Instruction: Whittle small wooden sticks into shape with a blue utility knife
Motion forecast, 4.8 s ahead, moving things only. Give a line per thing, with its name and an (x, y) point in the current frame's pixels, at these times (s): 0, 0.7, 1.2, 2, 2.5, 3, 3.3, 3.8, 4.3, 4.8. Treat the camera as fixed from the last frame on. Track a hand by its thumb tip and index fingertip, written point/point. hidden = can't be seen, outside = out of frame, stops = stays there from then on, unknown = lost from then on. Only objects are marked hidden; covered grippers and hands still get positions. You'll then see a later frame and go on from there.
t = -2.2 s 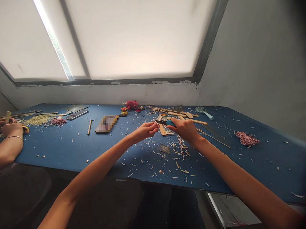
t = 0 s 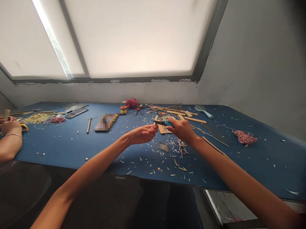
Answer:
blue utility knife: (166, 123) (169, 120) (170, 122) (215, 110) (190, 106) (159, 124) (162, 123) (202, 111) (177, 113) (173, 122)
small flat wooden stick: (156, 121) (155, 123) (156, 124) (146, 122) (146, 123) (149, 120) (151, 126) (155, 132) (144, 123) (144, 123)
left hand: (155, 130)/(155, 127) (154, 129)/(153, 125) (154, 131)/(154, 127) (148, 125)/(151, 125) (149, 124)/(152, 124) (150, 123)/(153, 128) (153, 126)/(154, 129) (149, 140)/(151, 138) (148, 124)/(147, 126) (149, 125)/(149, 126)
right hand: (165, 128)/(168, 125) (167, 125)/(172, 121) (167, 126)/(173, 122) (212, 107)/(211, 114) (187, 108)/(192, 109) (157, 128)/(163, 125) (161, 128)/(166, 124) (196, 108)/(197, 116) (175, 116)/(174, 116) (177, 115)/(167, 116)

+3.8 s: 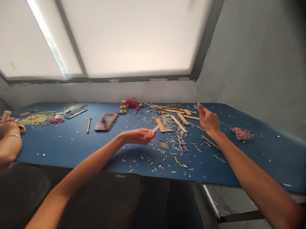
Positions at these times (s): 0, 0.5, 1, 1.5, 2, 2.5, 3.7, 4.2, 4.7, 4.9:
blue utility knife: (200, 109) (176, 111) (173, 120) (172, 119) (172, 119) (170, 121) (171, 121) (170, 119) (168, 123) (168, 122)
small flat wooden stick: (155, 130) (144, 122) stops
left hand: (150, 138)/(152, 136) (148, 123)/(147, 124) (149, 123)/(149, 124) stops
right hand: (195, 107)/(196, 114) (174, 114)/(173, 115) (176, 113)/(166, 114) (175, 113)/(165, 112) (175, 113)/(165, 112) (171, 115)/(163, 115) (169, 120)/(167, 117) (171, 119)/(168, 116) (167, 123)/(164, 121) (166, 126)/(163, 119)

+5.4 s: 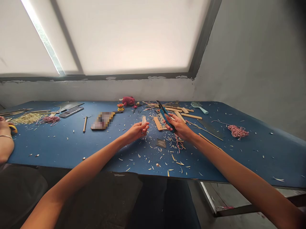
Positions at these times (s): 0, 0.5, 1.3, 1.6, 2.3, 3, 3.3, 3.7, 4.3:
blue utility knife: (165, 116) (164, 119) (151, 125) (152, 125) (165, 114) (154, 122) (154, 119) (156, 118) (157, 116)
left hand: (148, 124)/(150, 124) (143, 117)/(149, 121) (148, 124)/(147, 129) (146, 124)/(147, 129) (144, 120)/(145, 126) stops
right hand: (167, 117)/(166, 116) (164, 123)/(160, 112) (156, 131)/(151, 121) (155, 131)/(150, 121) (169, 119)/(167, 111) (159, 127)/(154, 117) (160, 123)/(154, 115) (163, 122)/(156, 114) (164, 121)/(157, 114)

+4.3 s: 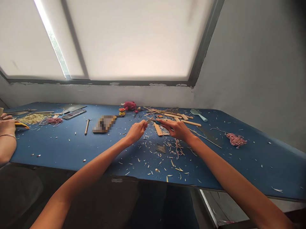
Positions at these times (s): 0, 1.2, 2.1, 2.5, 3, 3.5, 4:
blue utility knife: (157, 122) (155, 128) (154, 125) (153, 126) (155, 126) (158, 124) (158, 123)
left hand: (147, 124)/(146, 128) (133, 118)/(128, 118) (146, 126)/(147, 130) (144, 124)/(147, 128) (145, 124)/(146, 130) stops
right hand: (164, 127)/(158, 119) (161, 133)/(155, 125) (160, 131)/(155, 122) (159, 133)/(154, 123) (159, 130)/(155, 122) (163, 128)/(157, 120) (167, 128)/(160, 121)

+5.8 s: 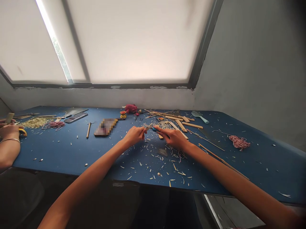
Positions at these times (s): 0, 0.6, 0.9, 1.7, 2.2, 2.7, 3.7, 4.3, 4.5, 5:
blue utility knife: (155, 130) (195, 117) (173, 116) (154, 121) (166, 118) (166, 107) (151, 127) (153, 127) (154, 126) (158, 123)
small flat wooden stick: (147, 128) (140, 118) (151, 119) (145, 119) (149, 119) (146, 117) (147, 123) (147, 125) (147, 124) (150, 123)
left hand: (146, 130)/(146, 135) (138, 123)/(139, 128) (147, 123)/(148, 126) (144, 121)/(143, 124) (144, 123)/(145, 124) (145, 121)/(146, 123) (147, 127)/(148, 132) (145, 129)/(146, 130) (145, 128)/(146, 130) (148, 127)/(148, 129)
right hand: (161, 134)/(155, 126) (201, 123)/(197, 116) (178, 123)/(173, 113) (158, 126)/(153, 118) (170, 120)/(169, 116) (171, 115)/(169, 105) (156, 132)/(152, 123) (158, 131)/(153, 123) (160, 130)/(155, 122) (163, 127)/(158, 120)

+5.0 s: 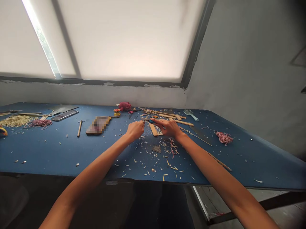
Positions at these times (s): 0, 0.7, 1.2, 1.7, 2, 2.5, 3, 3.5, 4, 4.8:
blue utility knife: (153, 121) (153, 120) (145, 124) (152, 114) (176, 104) (151, 118) (149, 121) (150, 120) (167, 112) (148, 120)
small flat wooden stick: (145, 120) (143, 121) (141, 119) (140, 115) (145, 118) (142, 117) (142, 119) (142, 120) (147, 122) (141, 119)
left hand: (143, 125)/(143, 127) (143, 126)/(142, 128) (136, 126)/(137, 125) (135, 124)/(136, 124) (141, 123)/(141, 125) (146, 116)/(148, 122) unknown
right hand: (157, 125)/(153, 118) (160, 126)/(155, 117) (151, 128)/(147, 119) (160, 117)/(158, 110) (179, 110)/(178, 103) (156, 123)/(152, 114) (153, 126)/(150, 117) (155, 122)/(153, 115) (170, 116)/(168, 108) (153, 124)/(149, 117)

